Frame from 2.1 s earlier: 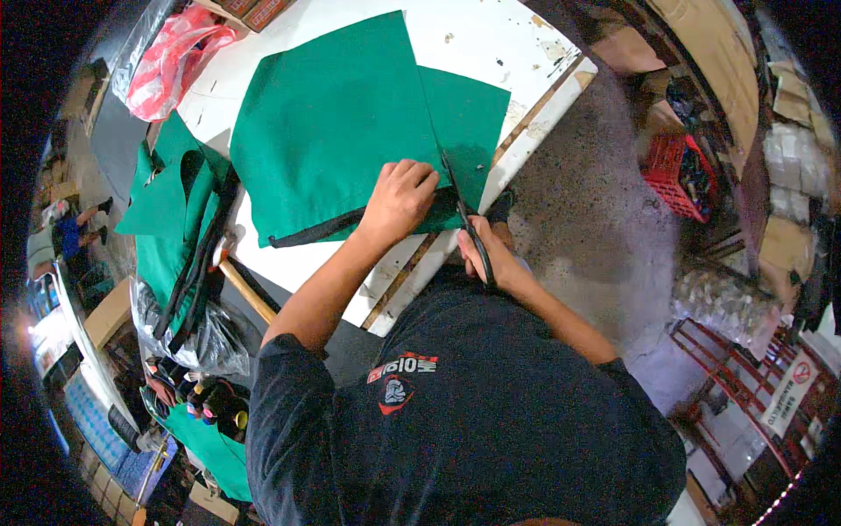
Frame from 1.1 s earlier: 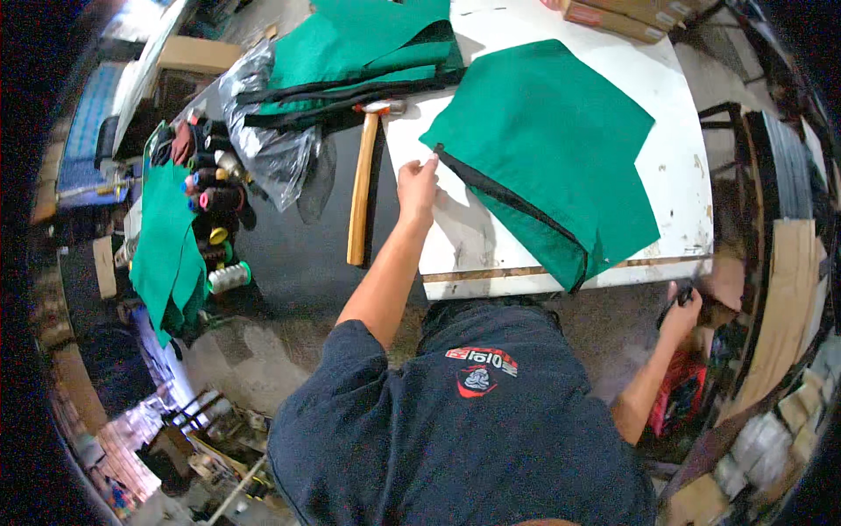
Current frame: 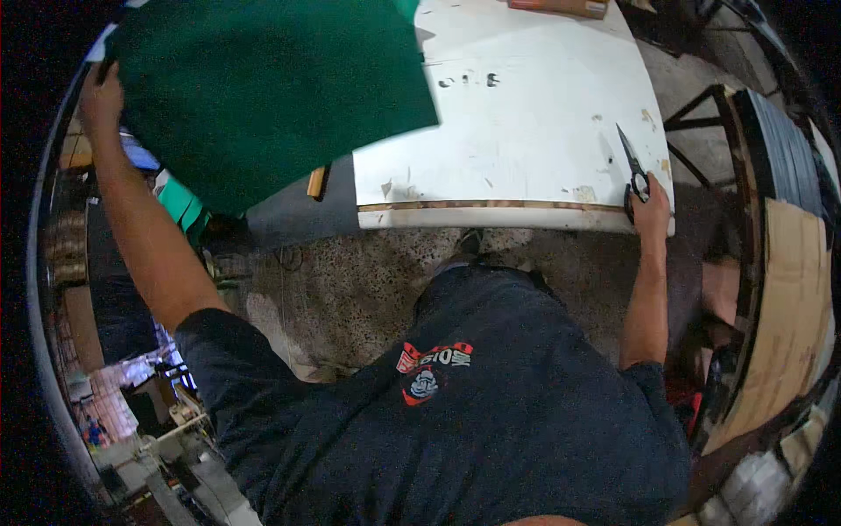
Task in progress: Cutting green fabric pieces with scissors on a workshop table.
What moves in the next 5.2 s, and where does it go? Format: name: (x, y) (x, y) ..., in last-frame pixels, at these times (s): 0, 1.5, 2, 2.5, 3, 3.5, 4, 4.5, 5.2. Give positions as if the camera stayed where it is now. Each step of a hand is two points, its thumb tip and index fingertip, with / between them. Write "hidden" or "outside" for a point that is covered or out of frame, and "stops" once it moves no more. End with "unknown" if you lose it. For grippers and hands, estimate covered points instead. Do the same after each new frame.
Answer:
black scissors: (635, 171) (552, 174) (540, 155) (552, 129) (548, 129) (551, 141) (545, 151) (530, 228) (514, 241)
right hand: (635, 194)/(650, 174) (530, 182)/(556, 180) (522, 165)/(538, 157) (531, 133)/(551, 129) (526, 130)/(548, 132) (529, 143)/(552, 143) (522, 163)/(546, 151) (514, 235)/(530, 222) (492, 246)/(519, 238)

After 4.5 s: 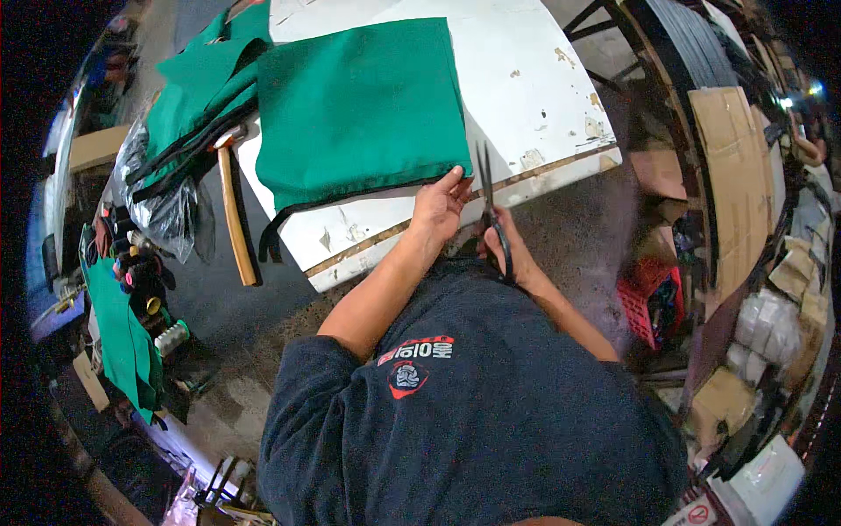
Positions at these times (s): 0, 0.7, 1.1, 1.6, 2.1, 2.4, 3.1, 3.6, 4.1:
black scissors: (493, 214) (483, 230) (478, 229) (473, 231) (466, 230) (463, 228) (463, 226) (479, 233) (558, 264)
left hand: (458, 170)/(458, 173) (469, 179)/(464, 179) (468, 182)/(462, 182) (466, 183)/(462, 182) (462, 183)/(457, 182) (460, 183)/(455, 182) (460, 185)/(457, 185) (457, 182)/(454, 185) (374, 169)/(375, 169)
right hand: (482, 229)/(488, 206) (464, 249)/(482, 227) (464, 247)/(476, 232) (457, 246)/(472, 233) (446, 251)/(466, 236) (444, 252)/(461, 241) (441, 250)/(465, 234) (456, 246)/(475, 238) (565, 266)/(553, 263)

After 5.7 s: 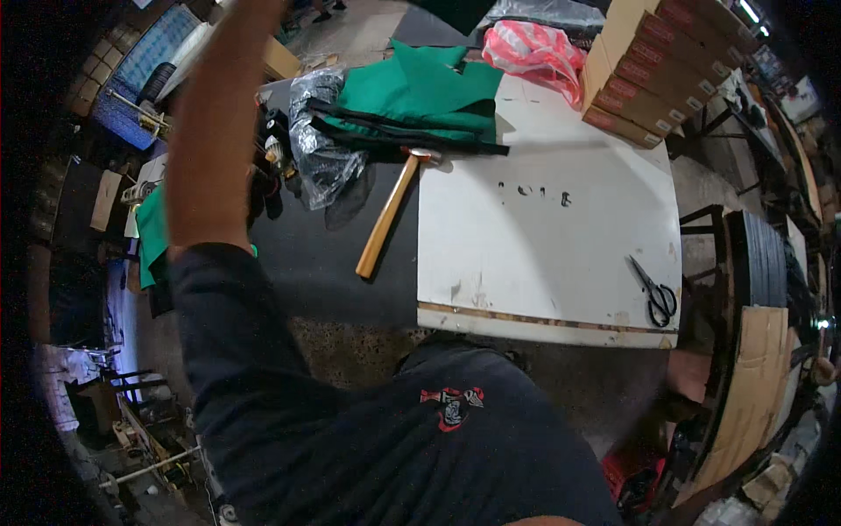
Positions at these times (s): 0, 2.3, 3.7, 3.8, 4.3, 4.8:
green fabric piece with black zipper: (453, 11) (416, 96) stops
green fabric piece with black zipper: hidden (120, 162) (518, 233) (519, 229) (529, 230) (529, 236)
left hand: outside (157, 64)/(162, 46) (541, 332)/(562, 315) (549, 322)/(566, 301) (538, 340)/(536, 338) (546, 319)/(546, 321)
right hand: (558, 438)/(559, 433) (551, 370)/(556, 372) (526, 349)/(529, 353) (530, 345)/(532, 351) (546, 332)/(544, 337) (567, 335)/(567, 338)

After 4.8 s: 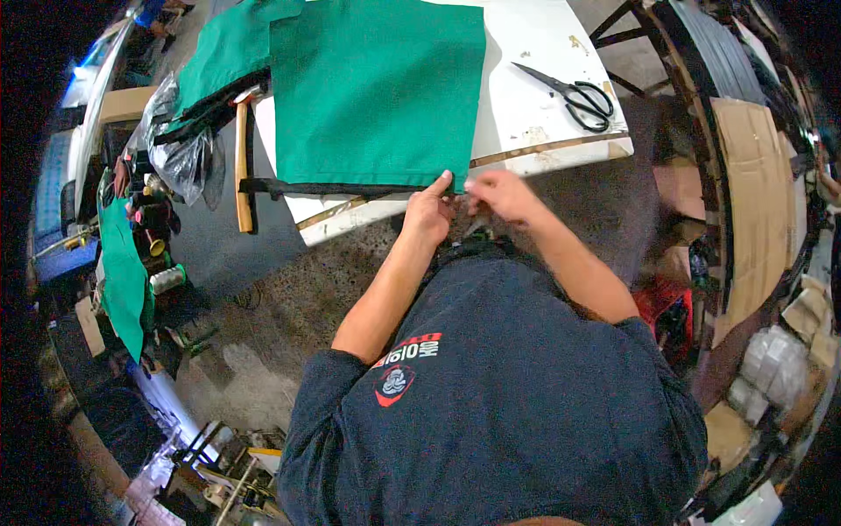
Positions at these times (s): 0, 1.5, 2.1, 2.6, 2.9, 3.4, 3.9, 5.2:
black scissors: (570, 93) (451, 245) (443, 240) (438, 241) (437, 243) (436, 244) (434, 247) (457, 280)
green fabric piece with black zipper: (376, 95) (373, 97) (371, 94) (373, 94) (373, 94) (377, 94) (380, 91) (399, 88)
left hand: (443, 171)/(446, 174) (459, 182)/(458, 184) (455, 185)/(450, 182) (451, 186)/(448, 183) stops
right hand: (477, 179)/(483, 182) (427, 254)/(437, 262) (417, 247)/(431, 256) (414, 246)/(425, 258) (414, 248)/(422, 262) (416, 247)/(422, 263) (420, 250)/(417, 271) (446, 264)/(448, 264)

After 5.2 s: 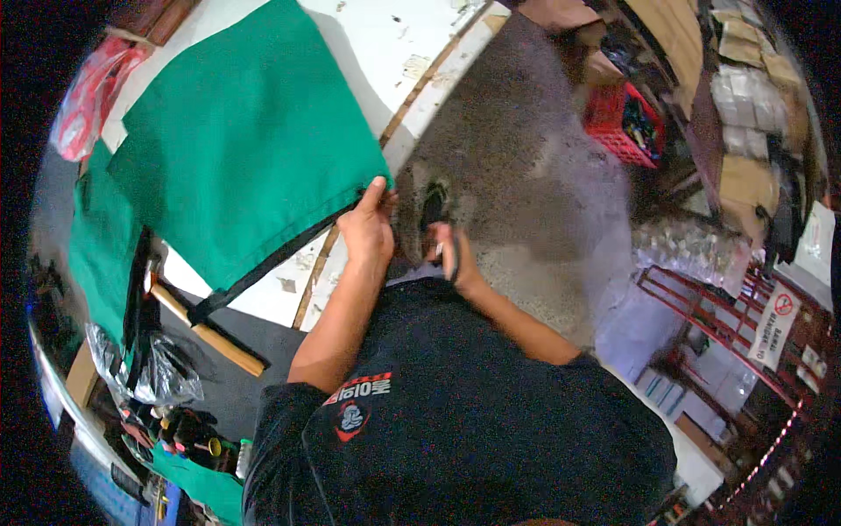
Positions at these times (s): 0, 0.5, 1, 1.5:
black scissors: (449, 243) (401, 224) (499, 155) (480, 55)
green fabric piece with black zipper: (250, 151) (238, 167) (232, 156) (219, 174)
left hand: (372, 186)/(360, 181) (375, 186)/(368, 185) (285, 232)/(294, 224) (244, 252)/(236, 249)
right hand: (428, 240)/(428, 236) (386, 250)/(399, 243) (488, 173)/(499, 171) (468, 67)/(475, 70)

